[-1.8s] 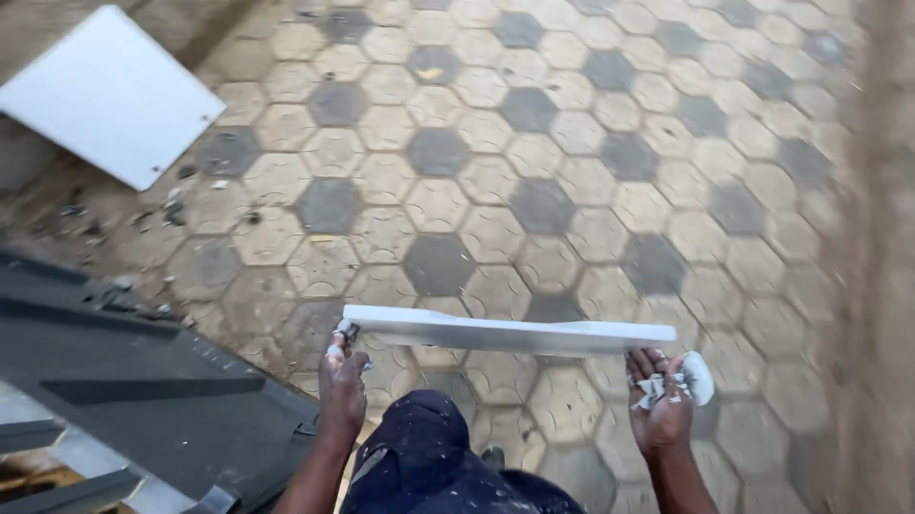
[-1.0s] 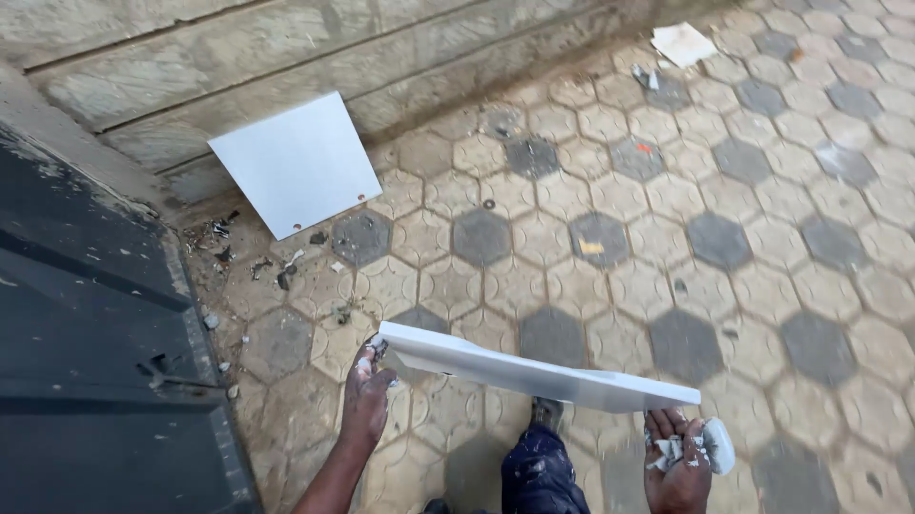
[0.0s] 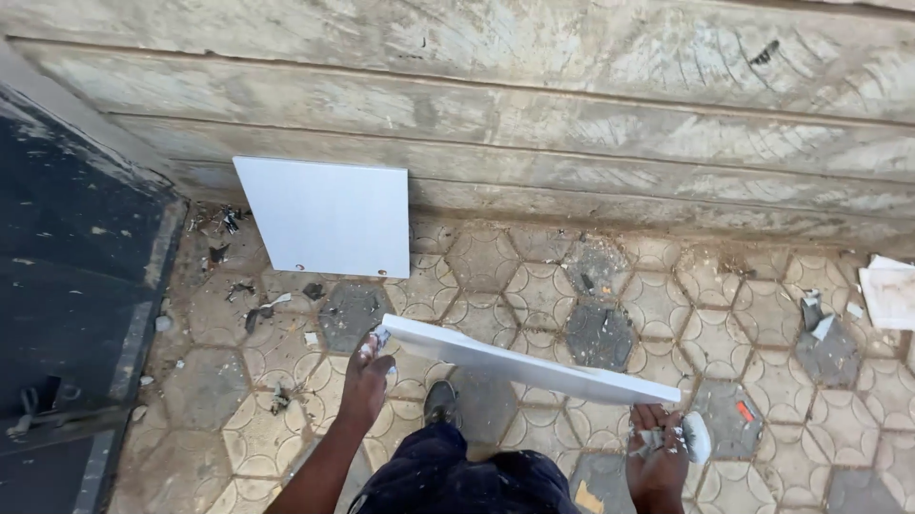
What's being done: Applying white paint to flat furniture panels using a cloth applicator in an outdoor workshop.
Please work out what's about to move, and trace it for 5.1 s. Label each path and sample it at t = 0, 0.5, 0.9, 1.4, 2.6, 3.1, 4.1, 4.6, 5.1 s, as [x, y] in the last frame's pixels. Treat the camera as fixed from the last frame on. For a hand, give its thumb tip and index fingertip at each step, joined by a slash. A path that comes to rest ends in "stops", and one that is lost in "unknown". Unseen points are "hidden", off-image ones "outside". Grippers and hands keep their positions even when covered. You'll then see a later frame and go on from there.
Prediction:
small white notched panel: [526, 367] [527, 251] [503, 236] [490, 233] [481, 228] [479, 229] stops
white cloth paint applicator: [692, 437] [641, 270] [588, 247] [564, 241] [572, 224] [555, 223] [538, 224] [547, 226] [490, 218]
left hand: [392, 358]/[387, 344] [445, 248]/[434, 240] [446, 236]/[445, 232] [432, 233]/[434, 233] [420, 209]/[423, 223] stops
right hand: [639, 429]/[670, 400] [631, 257]/[615, 257] [584, 236]/[572, 234] [560, 233]/[549, 234] [563, 231]/[576, 219] [560, 234]/[559, 229] [538, 223]/[542, 221] [550, 225]/[551, 225] [497, 220]/[496, 214]

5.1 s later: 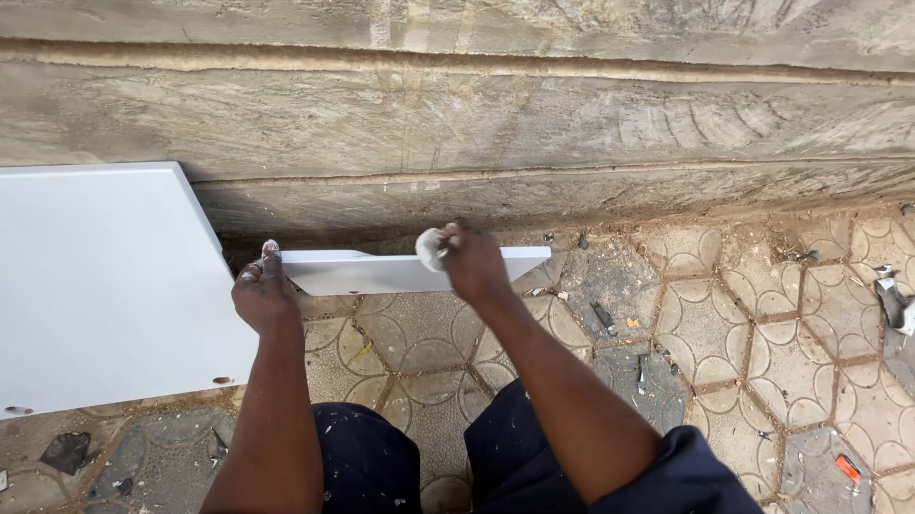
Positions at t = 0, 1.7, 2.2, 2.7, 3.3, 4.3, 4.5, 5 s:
small white notched panel: [406, 271] [426, 257] stops
white cloth paint applicator: [432, 250] [464, 306] outside hidden hidden hidden hidden hidden
left hand: [273, 250]/[281, 269] [334, 309]/[325, 314] outside unknown
right hand: [449, 252]/[444, 239] [482, 296]/[471, 293] outside unknown

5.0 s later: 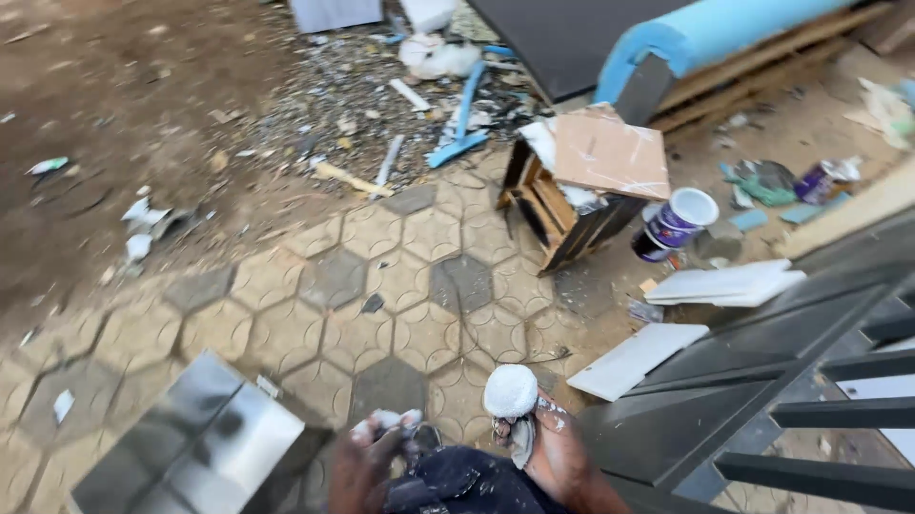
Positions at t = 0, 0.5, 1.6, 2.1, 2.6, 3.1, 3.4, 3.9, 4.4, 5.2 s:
white cloth paint applicator: [510, 394] [574, 246] [785, 150] [764, 162] [849, 218] [759, 269] [743, 284] [763, 242] [875, 153] [678, 196]
streaky white panel with handle recess: [715, 281] [715, 281] [715, 281] [715, 281] [715, 281] [715, 281] [715, 281] [739, 250] [828, 160] [617, 173]
left hand: [414, 425]/[419, 430] [435, 228]/[439, 228] [643, 104]/[629, 117] [677, 86]/[678, 98] [740, 111]/[733, 122] [786, 174]/[772, 186] [756, 183]/[748, 191] [739, 179]/[733, 178] [747, 151]/[745, 171] [623, 120]/[617, 120]
right hand: [530, 401]/[509, 380] [551, 263]/[580, 241] [763, 147]/[768, 151] [743, 151]/[747, 160] [830, 206]/[821, 210] [756, 260]/[755, 275] [743, 285]/[753, 292] [768, 244]/[772, 247] [853, 147]/[865, 149] [671, 198]/[669, 205]

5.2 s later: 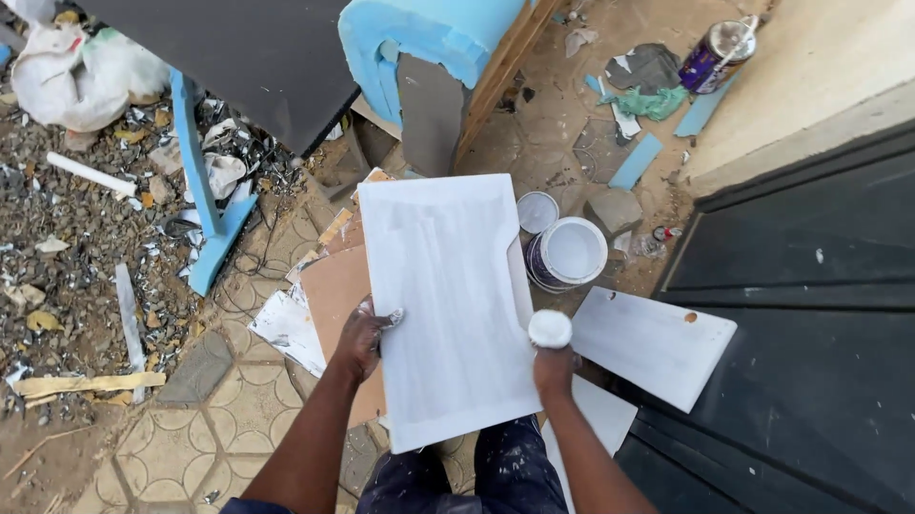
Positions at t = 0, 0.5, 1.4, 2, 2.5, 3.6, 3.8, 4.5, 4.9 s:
white cloth paint applicator: [549, 330] [574, 307] [562, 253] [558, 259] [555, 259] [527, 259] [506, 248] [500, 280] [514, 238]
streaky white panel with handle recess: [448, 306] [429, 262] stops
left hand: [404, 314]/[397, 288] [454, 275]/[452, 274] [561, 285]/[558, 281] [557, 280]/[559, 280] [560, 283]/[561, 284] [460, 242]/[430, 228] [457, 246]/[426, 229] [467, 250]/[429, 236] [467, 250]/[428, 237]
right hand: [540, 346]/[540, 351] [576, 318]/[585, 300] [567, 253]/[567, 248] [570, 249]/[569, 249] [564, 252]/[558, 255] [538, 256]/[533, 248] [519, 246]/[517, 241] [499, 281]/[502, 282] [517, 229]/[523, 233]

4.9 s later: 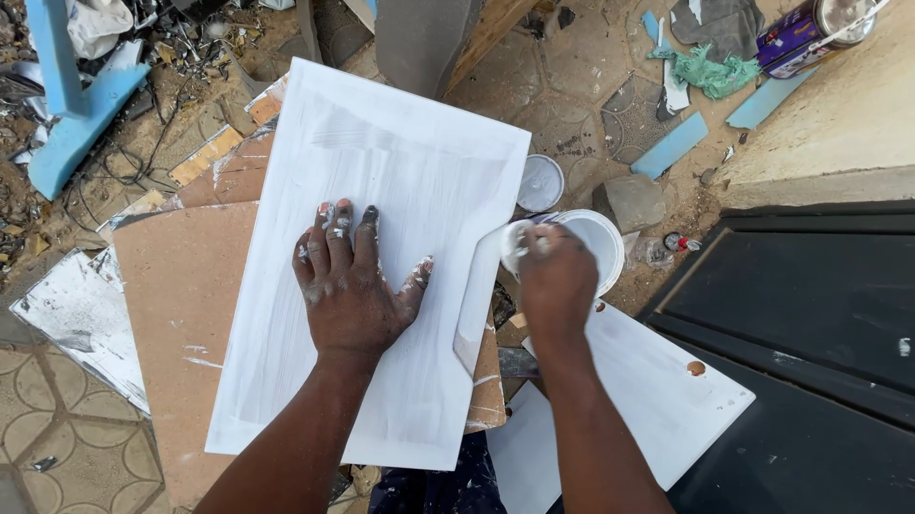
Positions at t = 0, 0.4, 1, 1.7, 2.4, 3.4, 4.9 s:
white cloth paint applicator: [516, 247] [479, 309] [486, 345] [480, 273] [530, 350] [533, 386] [533, 340]
paint-streaked brown board: [179, 336] [179, 336] [179, 336] [179, 336] [179, 336] [199, 331] [197, 357]
dark wooden stand with paint-stained top: [79, 311] [79, 311] [79, 311] [79, 311] [79, 311] [85, 336] [101, 308]
left hand: [435, 261]/[372, 219] [435, 260]/[374, 217] [436, 262]/[375, 218] [433, 255]/[374, 218] [439, 259]/[376, 220] [194, 414]/[186, 397] [237, 401]/[152, 384]
right hand: [525, 235]/[532, 241] [484, 325]/[478, 324] [502, 350]/[484, 346] [495, 272]/[488, 269] [552, 340]/[532, 329] [553, 385]/[543, 347] [535, 354]/[530, 324]

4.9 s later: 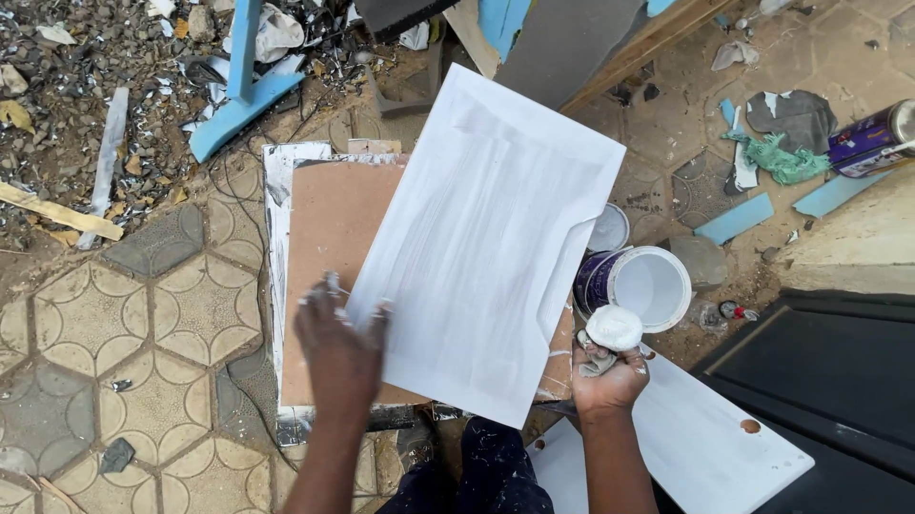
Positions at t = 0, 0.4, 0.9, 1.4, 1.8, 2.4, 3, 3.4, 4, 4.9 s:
white cloth paint applicator: [612, 331] [622, 325] [647, 274] [617, 207] [593, 318] [594, 257] [605, 232] [602, 240] [637, 215] [591, 285]
streaky white panel with handle recess: [486, 246] [491, 261] [508, 266] stops
left hand: [379, 308]/[319, 279] [452, 359]/[383, 342] [515, 217]/[469, 180] [510, 208]/[464, 174] [513, 208]/[473, 181] [518, 210]/[473, 179] [525, 213]/[468, 186] [529, 214]/[469, 187] [522, 212]/[469, 187] [521, 213]/[474, 184]
right hand: [614, 342]/[610, 318] [624, 329]/[604, 306] [669, 278]/[658, 263] [638, 204]/[623, 195] [595, 290]/[581, 301] [592, 229]/[574, 223] [620, 230]/[620, 234] [605, 242]/[609, 244] [654, 193]/[646, 199] [614, 274]/[596, 270]

